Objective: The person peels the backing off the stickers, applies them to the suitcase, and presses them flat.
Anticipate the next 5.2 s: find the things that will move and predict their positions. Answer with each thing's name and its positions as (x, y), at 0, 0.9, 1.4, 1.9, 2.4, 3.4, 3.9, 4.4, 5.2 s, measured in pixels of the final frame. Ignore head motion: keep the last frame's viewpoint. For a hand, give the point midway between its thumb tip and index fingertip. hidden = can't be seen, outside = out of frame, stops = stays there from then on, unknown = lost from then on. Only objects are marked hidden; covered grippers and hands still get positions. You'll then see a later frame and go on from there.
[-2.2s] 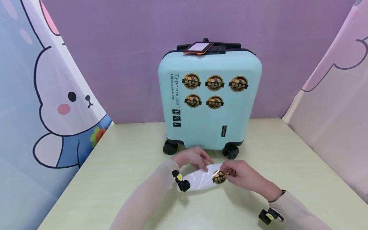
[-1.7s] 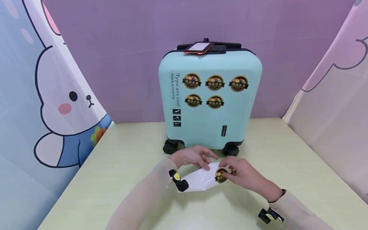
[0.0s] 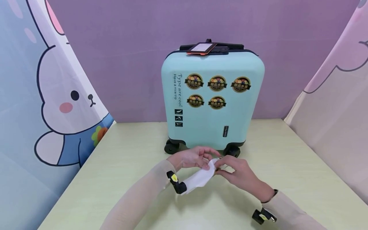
round black and gold sticker: (217, 170) hidden hidden (214, 176) (217, 179) (217, 179) (218, 180) (220, 180) (223, 183)
left hand: (214, 163) (213, 162) (213, 164) (210, 162) (205, 162) (202, 163) stops
right hand: (215, 172) (214, 170) (214, 172) (214, 174) (215, 175) (217, 174) (219, 175) (220, 175) (222, 176)

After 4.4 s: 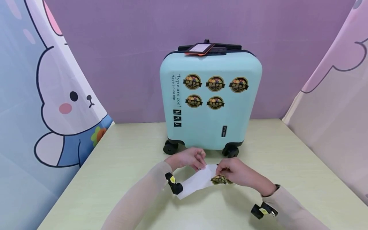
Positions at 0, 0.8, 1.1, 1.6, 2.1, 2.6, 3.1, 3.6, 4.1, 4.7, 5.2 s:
round black and gold sticker: (219, 180) (222, 182) (222, 182) (224, 179) (226, 173) (228, 166) (231, 157) (230, 152) (231, 151) (231, 146) (233, 141)
left hand: (203, 164) (202, 165) (201, 164) (201, 165) (201, 162) (204, 153) (211, 150) (218, 153) (223, 157) (224, 153) (225, 148)
right hand: (218, 175) (221, 176) (221, 175) (222, 172) (225, 167) (228, 159) (230, 151) (231, 145) (231, 143) (234, 136) (235, 130)

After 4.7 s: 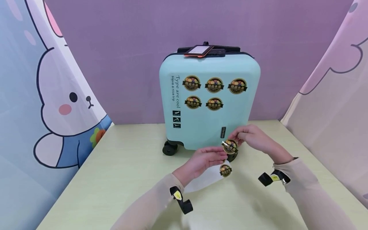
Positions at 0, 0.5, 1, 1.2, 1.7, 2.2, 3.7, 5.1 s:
round black and gold sticker: (230, 147) (231, 141) (233, 134) (234, 131) (234, 124) (235, 118) (235, 106) (236, 106)
left hand: (223, 154) (223, 148) (225, 141) (226, 138) (227, 131) (228, 126) (230, 114) (227, 117)
right hand: (232, 137) (234, 131) (236, 124) (237, 121) (237, 114) (237, 109) (237, 102) (242, 102)

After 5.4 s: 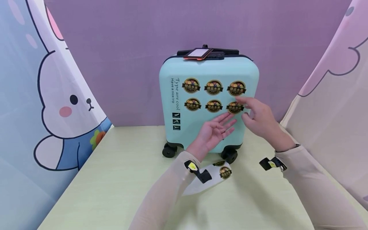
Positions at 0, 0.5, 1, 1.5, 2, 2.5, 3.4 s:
left hand: (226, 119) (226, 119) (226, 119) (224, 120) (217, 123) (213, 123) (209, 124)
right hand: (240, 105) (240, 104) (244, 100) (242, 105) (240, 107) (241, 101) (229, 108)

